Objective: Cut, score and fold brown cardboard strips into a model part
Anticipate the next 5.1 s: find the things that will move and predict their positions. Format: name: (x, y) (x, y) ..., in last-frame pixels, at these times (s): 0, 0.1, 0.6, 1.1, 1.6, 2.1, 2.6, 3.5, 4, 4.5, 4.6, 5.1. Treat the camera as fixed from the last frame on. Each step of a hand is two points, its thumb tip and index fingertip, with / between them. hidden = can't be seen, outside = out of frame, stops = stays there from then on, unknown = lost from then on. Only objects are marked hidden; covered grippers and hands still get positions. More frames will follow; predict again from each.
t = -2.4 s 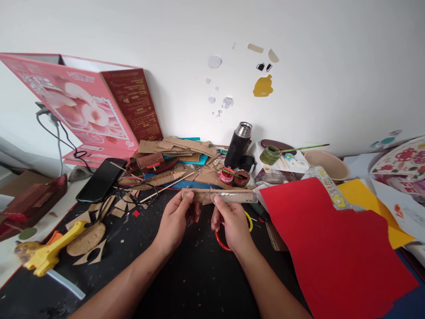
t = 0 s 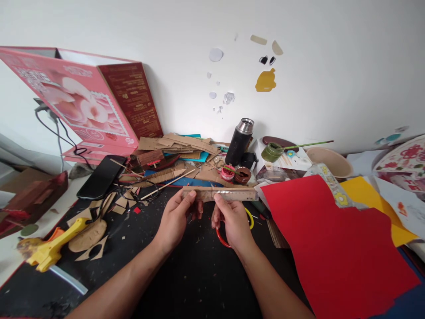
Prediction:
brown cardboard strip: (218, 193) (218, 193) (218, 194) (219, 193) (218, 193) (218, 192) (217, 193) (217, 192) (217, 192) (205, 178) (203, 175) (190, 170)
clear plastic ruler: (222, 195) (222, 195) (222, 195) (222, 195) (222, 195) (221, 195) (221, 195) (221, 195) (220, 195) (209, 180) (207, 177) (194, 173)
left hand: (198, 190)/(197, 203) (198, 190)/(197, 203) (197, 190)/(198, 201) (197, 190)/(199, 197) (197, 190)/(200, 199) (196, 189)/(199, 198) (197, 190)/(200, 196) (198, 190)/(200, 196) (196, 191)/(199, 199) (182, 182)/(184, 188) (181, 180)/(182, 188) (167, 176)/(170, 183)
right hand: (215, 192)/(215, 219) (215, 192)/(215, 219) (216, 192)/(215, 220) (216, 192)/(216, 219) (216, 191)/(217, 219) (216, 192)/(216, 218) (218, 190)/(217, 219) (218, 190)/(217, 218) (217, 190)/(216, 218) (208, 199)/(201, 210) (199, 205)/(195, 217) (183, 221)/(181, 218)

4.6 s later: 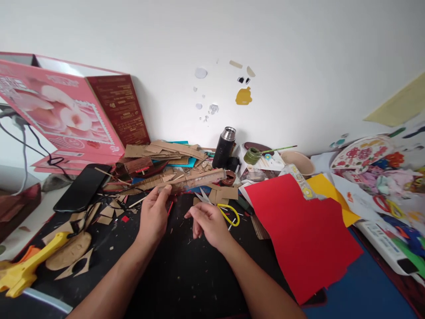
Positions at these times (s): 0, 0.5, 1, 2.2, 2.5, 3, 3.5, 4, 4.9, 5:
brown cardboard strip: (193, 179) (181, 175) (182, 176) (187, 179) (195, 183) (206, 198) (203, 201) stops
clear plastic ruler: (197, 181) (185, 177) (186, 178) (191, 181) (199, 186) (207, 201) (204, 203) stops
red pencil: (170, 208) (170, 208) hidden (197, 235) (209, 206) (231, 205) (226, 203) stops
left hand: (172, 185)/(173, 192) (159, 181)/(161, 188) (160, 183)/(163, 190) (168, 183)/(171, 191) (178, 184)/(180, 192) (196, 193)/(193, 202) stops
right hand: (191, 206)/(186, 218) (174, 224)/(172, 222) (172, 220)/(167, 215) (184, 243)/(188, 247) (195, 203)/(192, 211) (218, 191)/(208, 201) (216, 190)/(207, 199) (214, 191)/(205, 201) stops

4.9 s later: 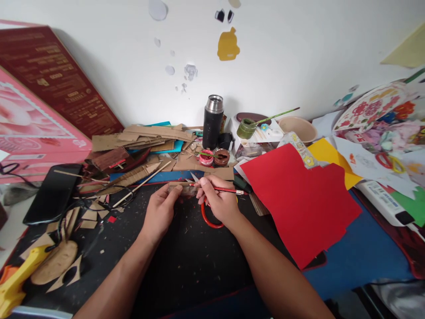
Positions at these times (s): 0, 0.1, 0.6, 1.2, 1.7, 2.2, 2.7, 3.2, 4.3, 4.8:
brown cardboard strip: (195, 189) (195, 189) (195, 189) (195, 189) (194, 189) (195, 189) (194, 189) (194, 190) (168, 166) (190, 175)
clear plastic ruler: (195, 191) (195, 191) (195, 191) (195, 192) (195, 192) (195, 192) (195, 192) (195, 192) (176, 166) (198, 179)
left hand: (183, 185)/(185, 192) (182, 184)/(184, 193) (182, 184)/(184, 193) (182, 184)/(184, 193) (183, 185)/(185, 192) (182, 185)/(184, 193) (182, 185)/(185, 192) (182, 185)/(185, 190) (143, 176)/(144, 179) (170, 182)/(171, 183)

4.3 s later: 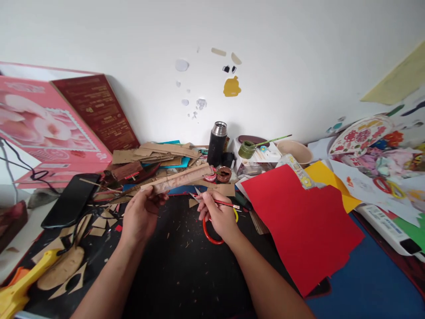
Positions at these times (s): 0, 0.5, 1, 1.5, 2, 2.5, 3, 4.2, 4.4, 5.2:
brown cardboard strip: (177, 179) (195, 188) (187, 185) (182, 187) (179, 188) (169, 195) (166, 194) (162, 193) (164, 191) (156, 200)
clear plastic ruler: (183, 180) (202, 193) (201, 193) (202, 195) (202, 196) (198, 200) (204, 194) (208, 190) stops
red pencil: (220, 202) (224, 198) (227, 198) (229, 196) (230, 196) (226, 199) (233, 195) (222, 198) stops
left hand: (154, 187)/(155, 190) (178, 193)/(177, 195) (159, 185)/(165, 185) (153, 185)/(157, 187) (151, 183)/(153, 186) (174, 189)/(182, 191) (173, 188)/(180, 187) (179, 195)/(178, 197) (176, 191)/(176, 193) (182, 196)/(183, 193)
right hand: (205, 191)/(197, 199) (207, 186)/(203, 205) (211, 183)/(206, 203) (215, 181)/(209, 200) (214, 181)/(210, 199) (209, 185)/(206, 203) (220, 180)/(214, 193) (209, 185)/(206, 203) stops

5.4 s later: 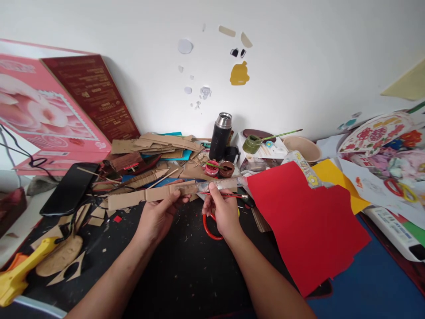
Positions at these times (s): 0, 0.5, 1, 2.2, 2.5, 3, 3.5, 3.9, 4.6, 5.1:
red pencil: (224, 196) (219, 197) (218, 196) (216, 197) stops
right hand: (210, 181)/(206, 201) (204, 184)/(202, 205) (203, 184)/(201, 200) (202, 185)/(201, 202) (202, 185)/(201, 203) (202, 185)/(200, 203) (201, 185)/(201, 205) (200, 185)/(199, 201) (198, 187)/(197, 205) (198, 187)/(197, 205)

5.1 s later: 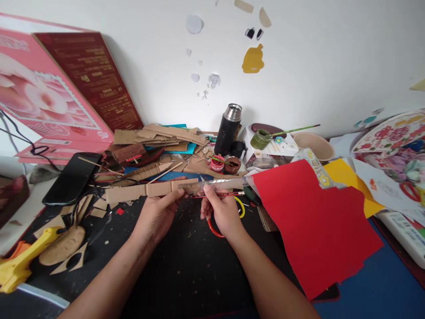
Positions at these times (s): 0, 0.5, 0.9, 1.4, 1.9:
right hand: (204, 183)/(202, 202) (203, 183)/(199, 198) (196, 189)/(194, 203) stops

